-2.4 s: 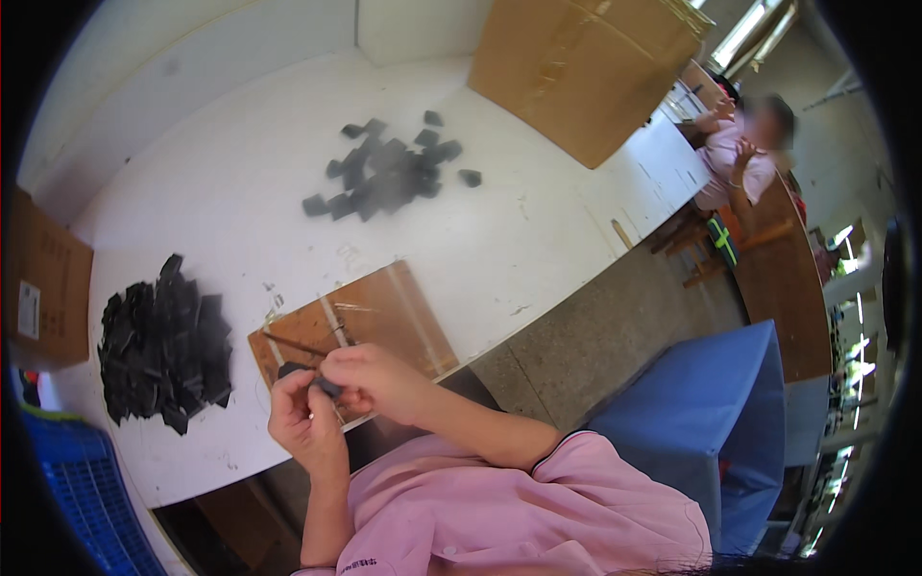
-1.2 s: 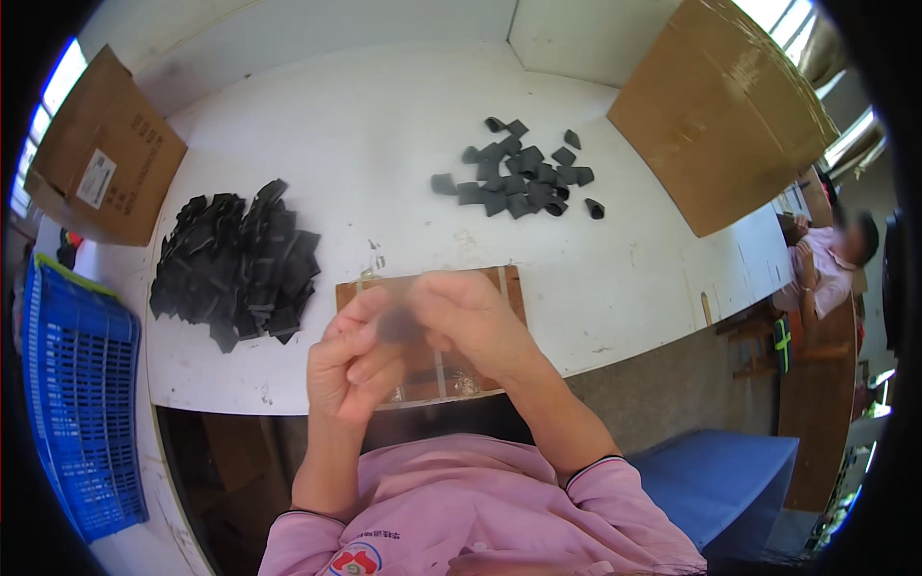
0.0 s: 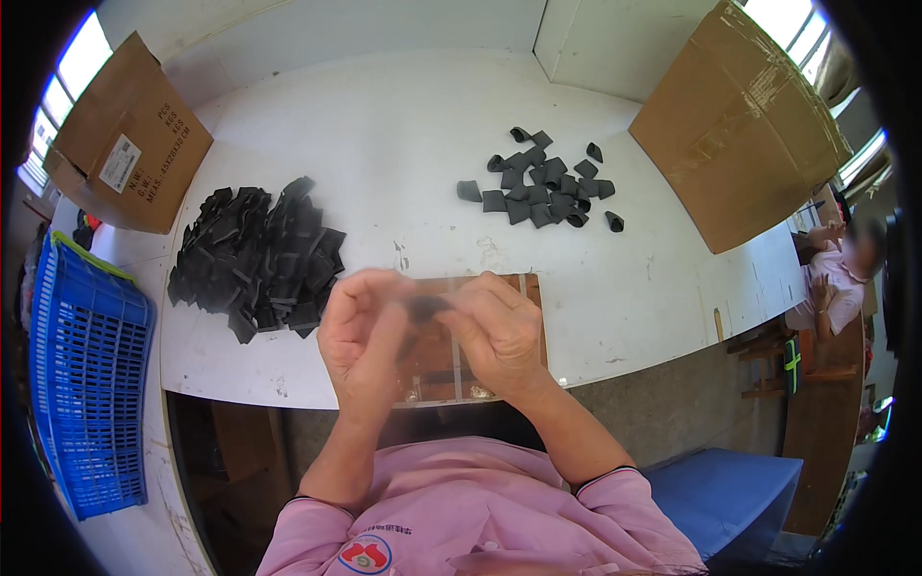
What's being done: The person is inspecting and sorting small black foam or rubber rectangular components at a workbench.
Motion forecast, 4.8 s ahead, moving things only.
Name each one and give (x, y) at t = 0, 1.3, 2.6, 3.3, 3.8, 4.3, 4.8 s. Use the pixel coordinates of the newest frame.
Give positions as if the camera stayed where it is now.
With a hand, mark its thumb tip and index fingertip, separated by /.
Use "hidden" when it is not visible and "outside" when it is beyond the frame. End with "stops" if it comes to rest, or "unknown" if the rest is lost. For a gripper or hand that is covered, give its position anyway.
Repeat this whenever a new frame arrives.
small black fabric sleeve: hidden (395, 338) (433, 355) (433, 316) (430, 303) (434, 306) (407, 298)
left hand: (398, 300)/(402, 281) (390, 356)/(385, 340) (424, 370)/(419, 350) (405, 320)/(416, 274) (405, 299)/(412, 281) (409, 304)/(407, 272) (389, 298)/(391, 291)
right hand: (439, 319)/(448, 304) (498, 299)/(482, 311) (441, 360)/(444, 362) (444, 281)/(443, 311) (443, 287)/(441, 313) (444, 291)/(448, 297) (426, 331)/(440, 299)

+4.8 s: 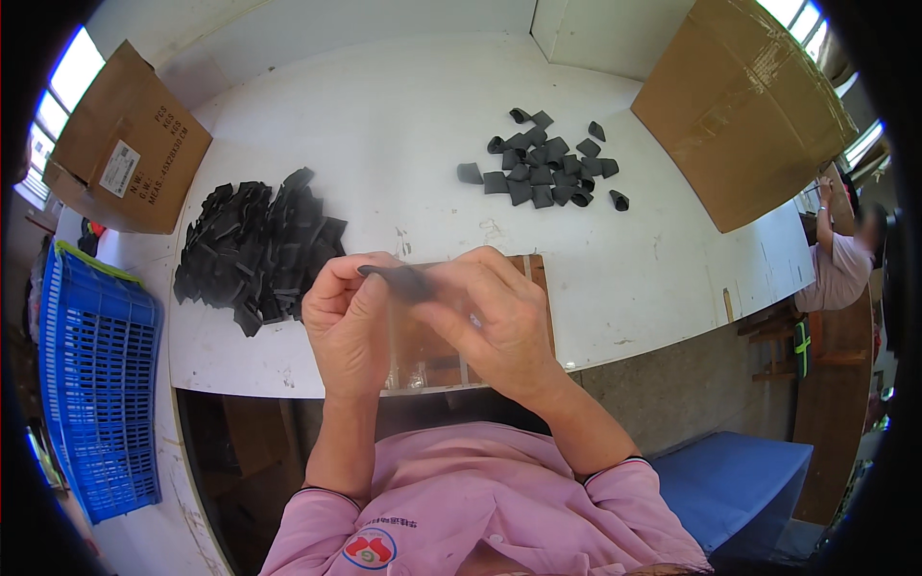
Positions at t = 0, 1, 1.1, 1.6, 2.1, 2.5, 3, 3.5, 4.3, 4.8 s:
small black fabric sleeve: (402, 282) (432, 275) (430, 274) (460, 312) (451, 326) (468, 327) (515, 278) hidden hidden hidden
left hand: (384, 283)/(386, 276) (418, 282)/(423, 274) (421, 282)/(421, 265) (450, 342)/(440, 328) (443, 347)/(438, 347) (439, 353)/(439, 353) (420, 324)/(417, 325) (340, 283)/(329, 267) (291, 212)/(288, 211) (266, 209)/(265, 208)
right hand: (423, 315)/(436, 282) (435, 293)/(451, 288) (437, 290)/(455, 289) (485, 310)/(472, 339) (469, 346)/(478, 331) (493, 331)/(489, 324) (539, 268)/(530, 269) (506, 291)/(505, 281) (503, 292)/(503, 288) (492, 293)/(495, 289)

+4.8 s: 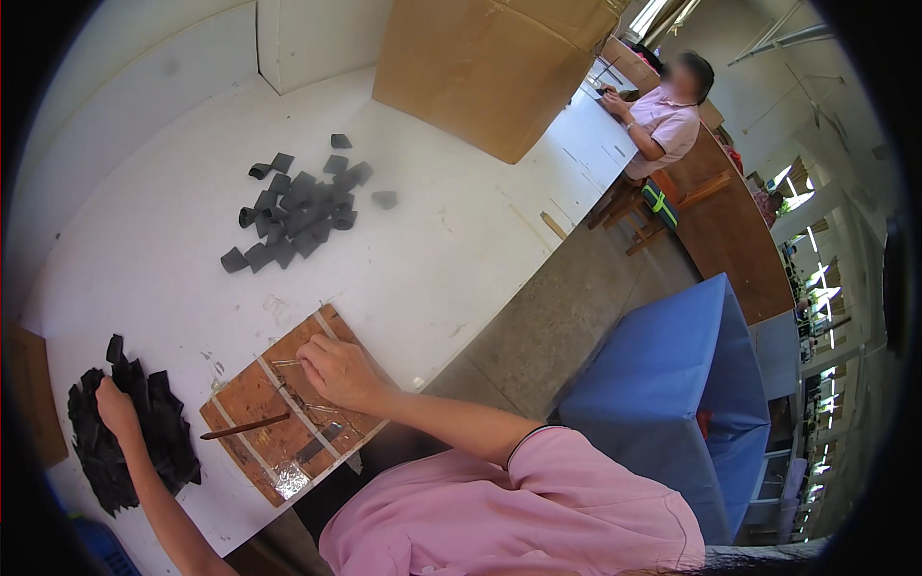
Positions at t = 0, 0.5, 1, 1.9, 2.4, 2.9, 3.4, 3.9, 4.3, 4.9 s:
handful of black fabric sleeves: hidden hidden (206, 394) (242, 430) (230, 440) stops
small black fabric sleeve: hidden hidden hidden hidden (216, 474) (308, 448) (291, 452) (284, 442) (240, 464) (221, 426)
left hand: (110, 391)/(109, 389) (104, 389)/(101, 378) (212, 411)/(209, 401) (221, 445)/(206, 432) (230, 469)/(225, 467) (294, 462)/(293, 450) (299, 457)/(295, 456) (282, 458)/(273, 447) (216, 463)/(210, 431) (219, 425)/(188, 398)
right hand: (307, 362)/(306, 358) (300, 365)/(299, 360) (315, 357)/(311, 354) (315, 352)/(310, 348) (307, 406)/(304, 398) (299, 422)/(301, 436) (302, 457)/(296, 439) (299, 431)/(295, 429) (233, 424)/(260, 441) (231, 429)/(223, 383)

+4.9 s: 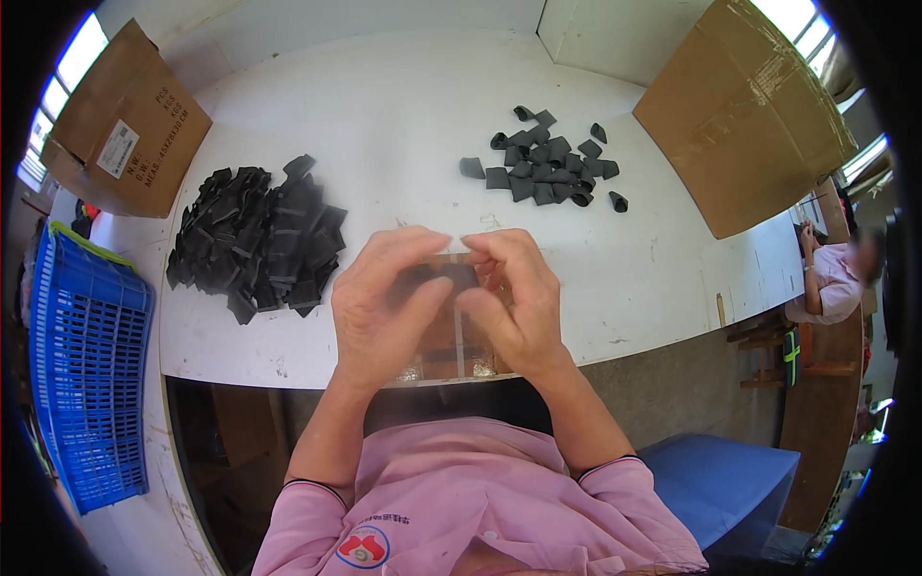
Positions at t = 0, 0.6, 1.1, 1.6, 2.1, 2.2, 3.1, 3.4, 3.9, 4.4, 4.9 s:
small black fabric sleeve: (451, 279) (437, 276) (426, 280) (434, 265) (567, 240) (592, 235) stops
small black fabric sleeve: hidden hidden hidden hidden hidden hidden (452, 320) (448, 324) (436, 292) (446, 277) (413, 279)
left hand: (431, 279)/(430, 238) (405, 277)/(411, 265) (402, 282)/(405, 269) (416, 268)/(422, 259) (404, 291)/(409, 279) (403, 288)/(405, 282) (435, 325)/(428, 322) (440, 334)/(432, 312) (402, 303)/(421, 260) (430, 280)/(428, 240) (374, 274)/(388, 273)
right hand: (452, 289)/(471, 249) (439, 292)/(451, 272) (439, 289)/(445, 277) (439, 282)/(449, 276) (553, 241)/(526, 254) (519, 281)/(498, 296) (473, 323)/(475, 306) (467, 325)/(463, 325) (455, 246)/(456, 285) (462, 275)/(468, 264) (438, 288)/(453, 272)

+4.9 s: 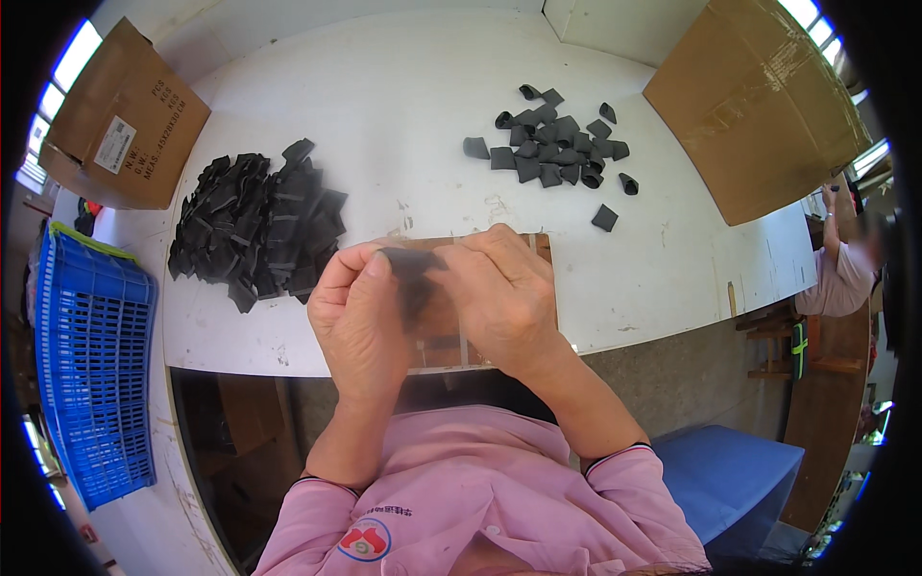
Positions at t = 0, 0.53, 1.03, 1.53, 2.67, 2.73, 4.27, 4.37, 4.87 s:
small black fabric sleeve: (412, 264) (410, 266) (446, 261) hidden (423, 96) stops
small black fabric sleeve: hidden hidden hidden hidden (461, 335) (458, 337) (448, 269) (449, 266) (419, 271)
left hand: (370, 260)/(384, 258) (369, 267)/(372, 254) (422, 261)/(432, 250) (422, 270)/(416, 255) (430, 335)/(431, 330) (432, 335)/(432, 333) (422, 256)/(401, 213) (426, 261)/(414, 217) (377, 267)/(386, 267)
right hand: (438, 273)/(453, 256) (441, 270)/(454, 257) (444, 272)/(458, 263) (501, 281)/(479, 297) (467, 310)/(456, 320) (459, 315)/(451, 323) (455, 247)/(464, 254) (450, 277)/(471, 244) (438, 281)/(447, 263)

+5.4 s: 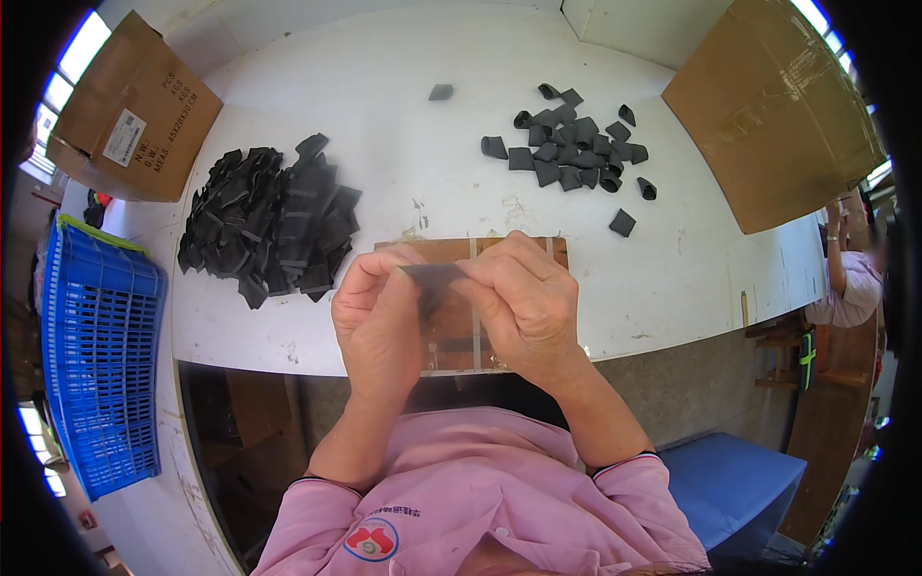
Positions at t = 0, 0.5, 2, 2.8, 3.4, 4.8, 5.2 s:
small black fabric sleeve: (432, 275) (508, 283) hidden (518, 187) stops
small black fabric sleeve: hidden hidden (386, 267) (461, 334) (448, 327) (457, 290) (448, 264)
left hand: (401, 273)/(407, 275) (452, 329)/(439, 298) (373, 276)/(362, 269) (448, 335)/(441, 328) (443, 332)/(441, 330) (436, 279)/(437, 258) (414, 259)/(423, 232)
right hand: (457, 284)/(469, 273) (531, 294)/(516, 314) (500, 305)/(492, 303) (464, 342)/(477, 345) (461, 344)/(470, 339) (468, 252)/(473, 284) (465, 224)/(468, 262)

